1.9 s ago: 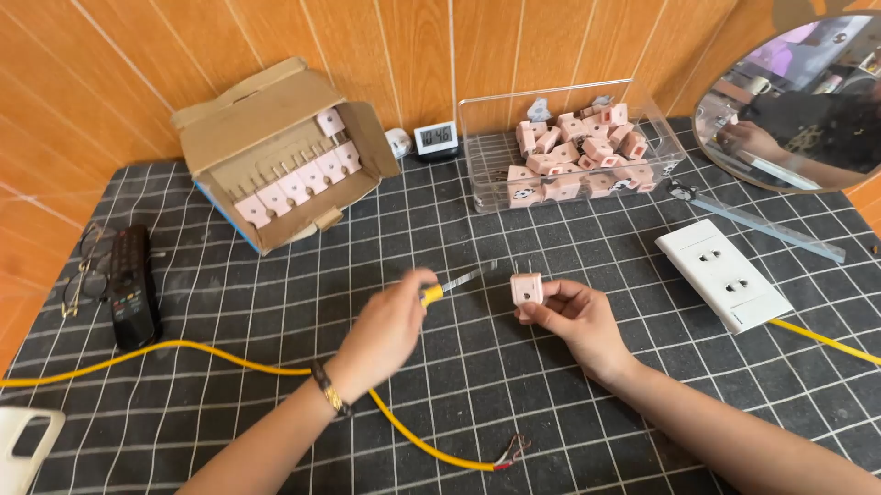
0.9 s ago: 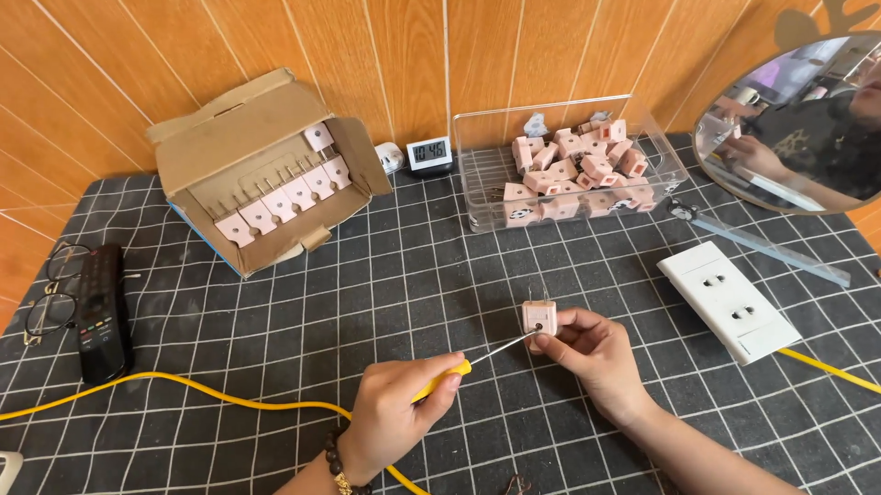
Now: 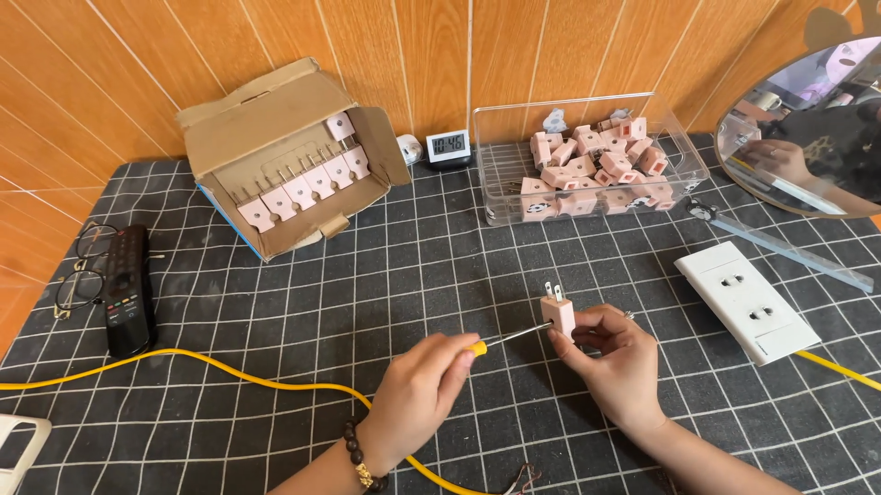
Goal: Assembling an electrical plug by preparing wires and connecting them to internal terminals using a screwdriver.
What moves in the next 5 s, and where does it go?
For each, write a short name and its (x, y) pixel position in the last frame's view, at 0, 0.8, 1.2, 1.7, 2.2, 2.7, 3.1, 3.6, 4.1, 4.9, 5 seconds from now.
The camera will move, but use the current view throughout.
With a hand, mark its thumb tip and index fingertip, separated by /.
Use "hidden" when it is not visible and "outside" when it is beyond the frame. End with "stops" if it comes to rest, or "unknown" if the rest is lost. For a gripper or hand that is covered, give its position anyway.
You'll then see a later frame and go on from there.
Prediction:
yellow-handled screwdriver: (478, 349) (471, 344) (474, 343) (471, 348) (475, 350) (473, 352) (473, 350) (486, 366) (484, 364) (490, 378) (492, 378)
pink two-pin plug: (557, 315) (550, 315) (553, 315) (554, 318) (557, 317) (554, 320) (583, 296) (572, 311) (576, 322) (573, 313) (571, 314)
left hand: (468, 360)/(476, 338) (459, 350)/(467, 333) (467, 355)/(476, 337) (459, 356)/(468, 325) (472, 365)/(479, 345) (474, 365)/(477, 343) (474, 368)/(476, 338) (477, 368)/(488, 390) (478, 370)/(494, 357) (483, 377)/(511, 397) (484, 380)/(511, 398)
right hand: (554, 336)/(565, 325) (549, 338)/(556, 322) (552, 338)/(561, 322) (551, 339)/(559, 323) (554, 341)/(564, 325) (552, 342)/(559, 327) (583, 323)/(576, 301) (569, 337)/(573, 318) (575, 349)/(592, 335) (570, 336)/(571, 324) (567, 340)/(568, 326)

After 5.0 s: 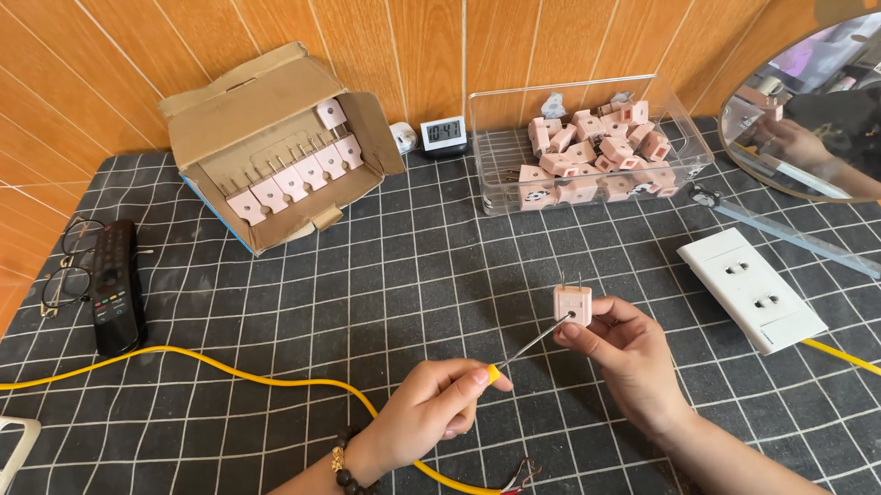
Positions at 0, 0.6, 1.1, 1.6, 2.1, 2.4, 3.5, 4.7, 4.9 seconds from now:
yellow-handled screwdriver: (491, 373) (489, 371) (487, 362) (483, 368) (488, 357) (469, 353) stops
pink two-pin plug: (573, 305) (573, 316) (555, 327) (568, 324) (549, 311) (579, 299) hidden (312, 124) (312, 124)
left hand: (483, 375)/(512, 392) (482, 369)/(509, 392) (479, 371)/(485, 355) (482, 365)/(505, 390) (488, 368)/(486, 350) (469, 363)/(470, 350) (303, 160)/(315, 148) (500, 147)/(486, 175) (541, 151)/(561, 148)
right hand: (569, 332)/(570, 318) (574, 342)/(588, 325) (553, 348)/(562, 343) (564, 343)/(577, 332) (555, 330)/(561, 324) (567, 323)/(581, 306) (532, 382)/(524, 375) (527, 393)/(520, 388) (530, 392)/(521, 385)

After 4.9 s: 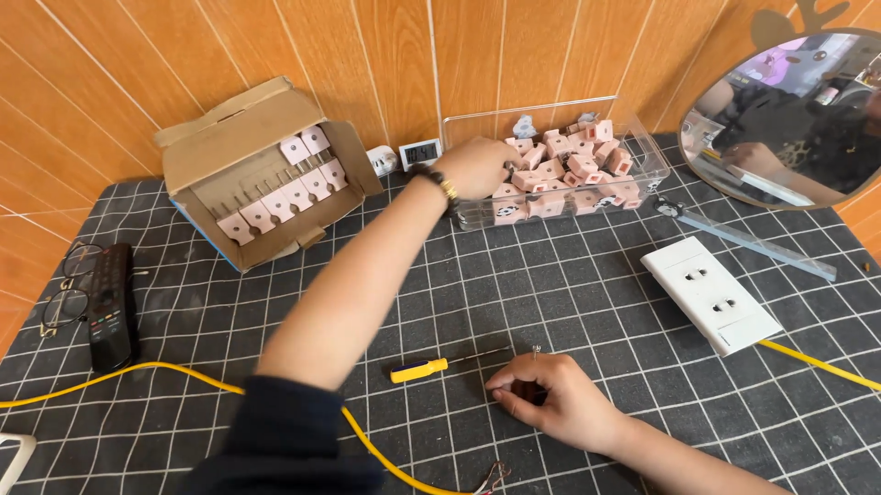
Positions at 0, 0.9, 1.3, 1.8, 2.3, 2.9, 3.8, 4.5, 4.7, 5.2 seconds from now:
yellow-handled screwdriver: (438, 364) (438, 364) (438, 364) (435, 369) (402, 344) (418, 365) (426, 376) (422, 376) (421, 359) (415, 361)
pink two-pin plug: hidden (524, 159) (505, 301) (510, 348) (533, 331) (513, 336) (518, 341) (518, 349) (518, 334) (513, 338)
left hand: (505, 170)/(525, 167) (528, 177)/(527, 173) (507, 280)/(504, 284) (424, 391)/(437, 351) (404, 360)/(410, 329) (416, 376)/(426, 360) (422, 384)/(440, 367) (401, 360)/(431, 374) (411, 373)/(427, 346) (409, 367)/(425, 352)
right hand: (495, 396)/(487, 390) (493, 395)/(488, 394) (512, 372)/(518, 309) (531, 351)/(493, 335) (533, 347)/(519, 325) (530, 334)/(493, 321) (520, 370)/(515, 319) (519, 378)/(514, 327) (518, 356)/(512, 318) (515, 365)/(508, 319)

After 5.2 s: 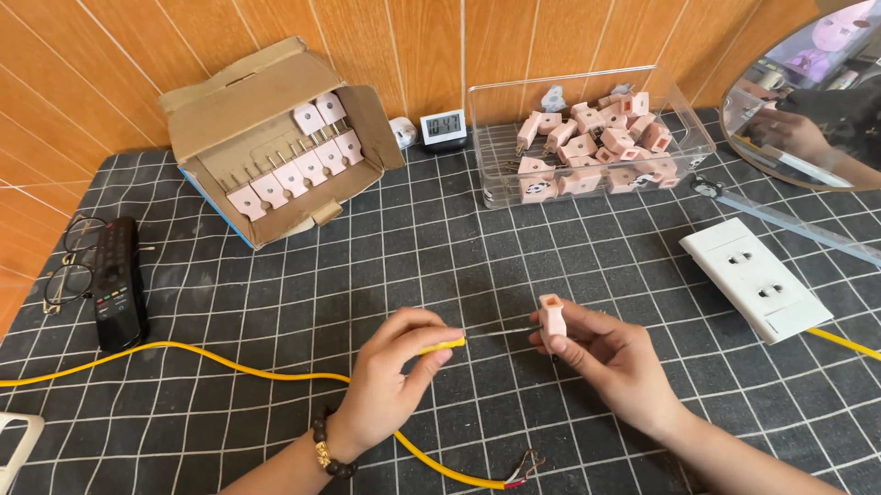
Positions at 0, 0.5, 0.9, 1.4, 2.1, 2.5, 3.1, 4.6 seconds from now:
left hand: (445, 349)/(462, 334) (433, 342)/(452, 332) (430, 340)/(451, 339) (449, 353)/(457, 341) (435, 341)/(457, 342) (431, 339)/(450, 335) (448, 354)/(458, 325) (454, 358)/(463, 342)
right hand: (555, 349)/(545, 301) (550, 350)/(534, 308) (548, 353)/(531, 313) (553, 346)/(538, 303) (550, 345)/(534, 307) (547, 351)/(532, 311) (548, 343)/(538, 307) (558, 322)/(535, 294)

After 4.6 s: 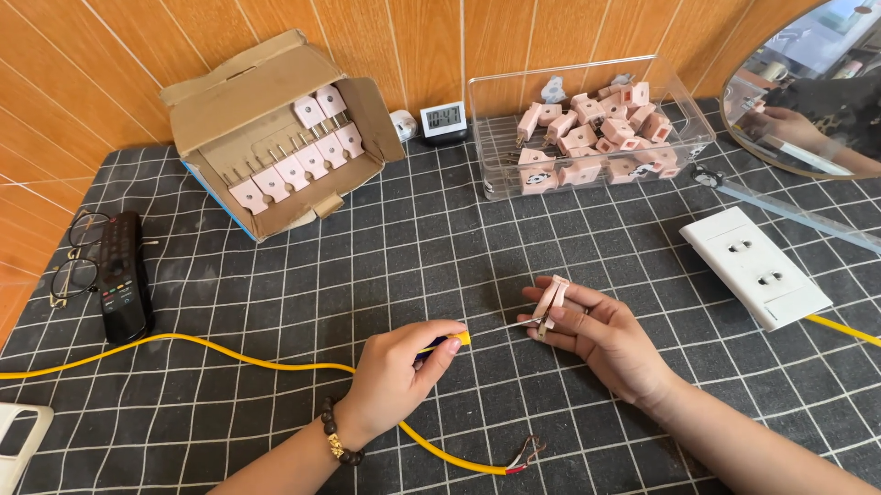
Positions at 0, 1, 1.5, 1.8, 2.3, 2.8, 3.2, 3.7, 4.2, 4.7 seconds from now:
yellow-handled screwdriver: (460, 338) (463, 342) (458, 338) (453, 333) (433, 313) (460, 342) stops
pink two-pin plug: (551, 302) (564, 301) (576, 291) (560, 301) (564, 294) (550, 299) (545, 308) (550, 302) (547, 303) (552, 310)
left hand: (454, 346)/(463, 330) (462, 351)/(466, 331) (454, 347)/(460, 329) (448, 341)/(457, 322) (437, 325)/(437, 304) (457, 356)/(467, 322) (457, 355)/(465, 333) (462, 364)/(469, 342) (461, 366)/(467, 340) (456, 360)/(466, 337)
right hand: (556, 310)/(534, 283) (564, 305)/(538, 283) (582, 286)/(553, 268) (565, 306)/(545, 298) (568, 298)/(563, 291) (563, 309)/(555, 291) (557, 327)/(559, 307) (559, 325)/(555, 296) (557, 331)/(548, 305) (566, 328)/(545, 298)

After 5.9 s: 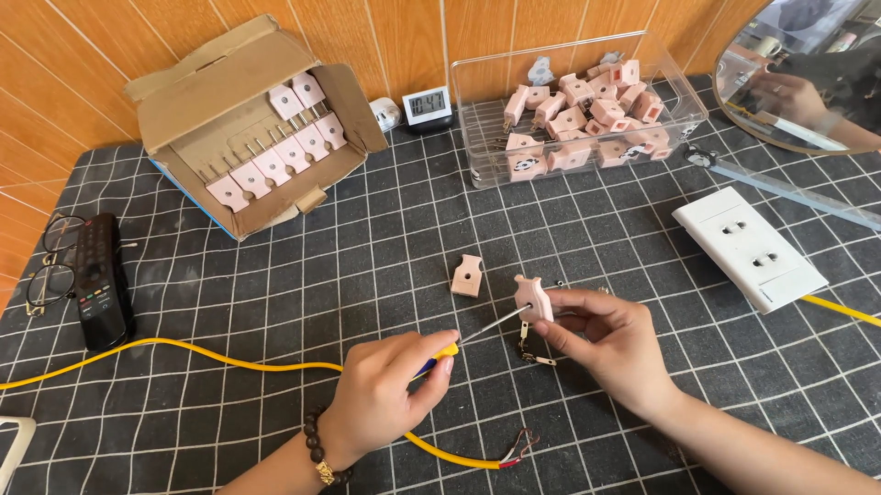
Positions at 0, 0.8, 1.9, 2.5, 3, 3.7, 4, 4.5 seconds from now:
yellow-handled screwdriver: (447, 351) (414, 312) (416, 328) (413, 304) (419, 314) (415, 322) (424, 368) (428, 363)
pink two-pin plug: (533, 300) (490, 263) (465, 265) (467, 252) (471, 263) (519, 283) (484, 362) (484, 361)
left hand: (449, 357)/(455, 336) (421, 325)/(410, 314) (414, 332)/(412, 335) (412, 315)/(416, 296) (414, 319)/(422, 306) (430, 338)/(442, 303) (459, 378)/(466, 357) (455, 369)/(459, 332)
right hand: (540, 331)/(536, 297) (538, 333)/(529, 284) (533, 333)/(520, 323) (532, 335)/(521, 328) (533, 335)/(517, 320) (524, 359)/(507, 303) (511, 413)/(477, 368) (514, 414)/(481, 383)

